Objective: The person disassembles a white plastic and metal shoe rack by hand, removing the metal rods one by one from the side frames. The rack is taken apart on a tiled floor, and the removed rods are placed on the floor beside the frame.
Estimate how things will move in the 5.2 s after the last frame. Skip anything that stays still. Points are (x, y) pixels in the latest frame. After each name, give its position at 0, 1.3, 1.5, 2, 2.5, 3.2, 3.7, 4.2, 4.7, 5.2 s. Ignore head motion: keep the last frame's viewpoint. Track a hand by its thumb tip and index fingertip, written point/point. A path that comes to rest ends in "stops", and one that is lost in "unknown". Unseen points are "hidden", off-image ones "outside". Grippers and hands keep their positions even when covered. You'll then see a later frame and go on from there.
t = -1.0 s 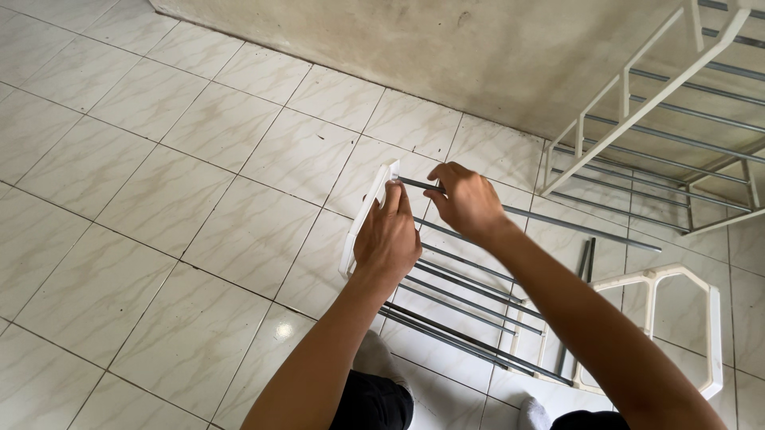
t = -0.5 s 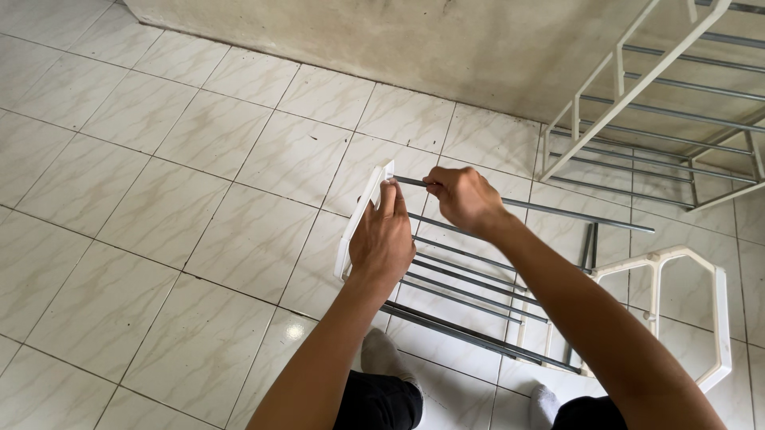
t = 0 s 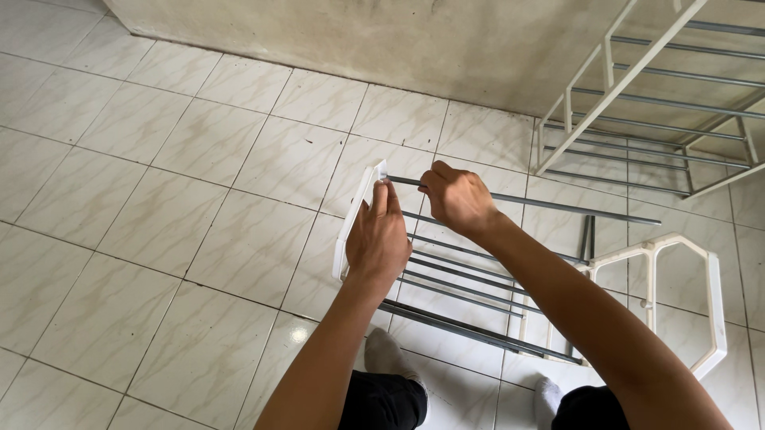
white plastic shoe rack with octagonal side frames: (490, 284) (487, 287) (486, 285) (501, 290) (501, 290) (479, 248) (473, 218) (455, 197) (442, 188) (442, 188)
gray metal rod: (524, 201) (536, 211) (545, 190) (586, 160) outside outside (678, 236) (642, 249) (632, 241) (612, 261)
left hand: (396, 238)/(382, 185) (392, 237)/(380, 186) (396, 232)/(380, 185) (490, 222)/(486, 222) (730, 290)/(718, 280) (618, 288)/(600, 258) (636, 275)/(629, 252) (629, 247)/(627, 236) (619, 283)/(604, 272) (602, 287)/(593, 278)
right hand: (422, 188)/(428, 187) (459, 181)/(455, 189) (456, 186)/(454, 188) (504, 209)/(507, 188) (758, 243)/(754, 244) (739, 283)/(749, 292) (642, 282)/(646, 289) (612, 295)/(617, 299) (612, 298)/(611, 295) (624, 309)/(632, 295)

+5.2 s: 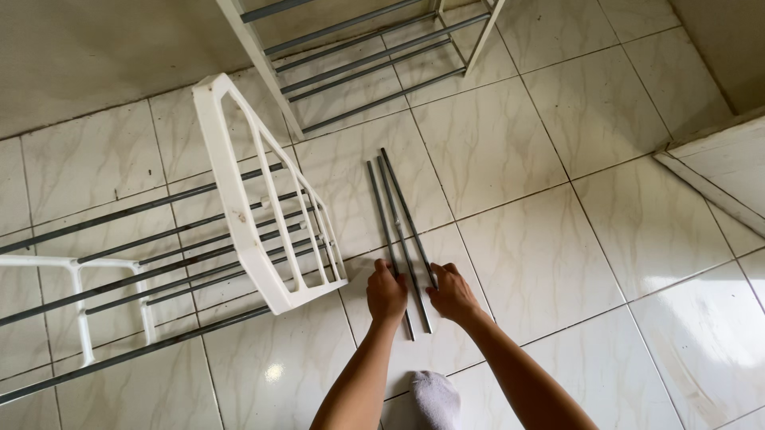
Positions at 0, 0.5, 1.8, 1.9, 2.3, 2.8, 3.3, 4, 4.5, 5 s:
white plastic shoe rack with octagonal side frames: (161, 265) (161, 265) (211, 295) (212, 295) (215, 297) (209, 310) (210, 307) (203, 311) (208, 313) (212, 311)
gray metal rod: (390, 248) (397, 246) (344, 340) stops
gray metal rod: (404, 244) (404, 244) (348, 338) stops
gray metal rod: (414, 231) (406, 235) (356, 323) stops
left hand: (401, 272)/(390, 266) (407, 276)/(398, 259) (237, 317)/(220, 316) (243, 324)/(226, 317) (228, 319)/(231, 328) (255, 320)/(238, 326) (238, 320)/(225, 335) (240, 325)/(222, 340) (253, 319)/(231, 331) (237, 330)/(217, 341)
right hand: (429, 287)/(434, 261) (423, 295)/(421, 267) (326, 282)/(335, 240) (328, 285)/(336, 245) (339, 280)/(340, 252) (334, 284)/(333, 261) stops

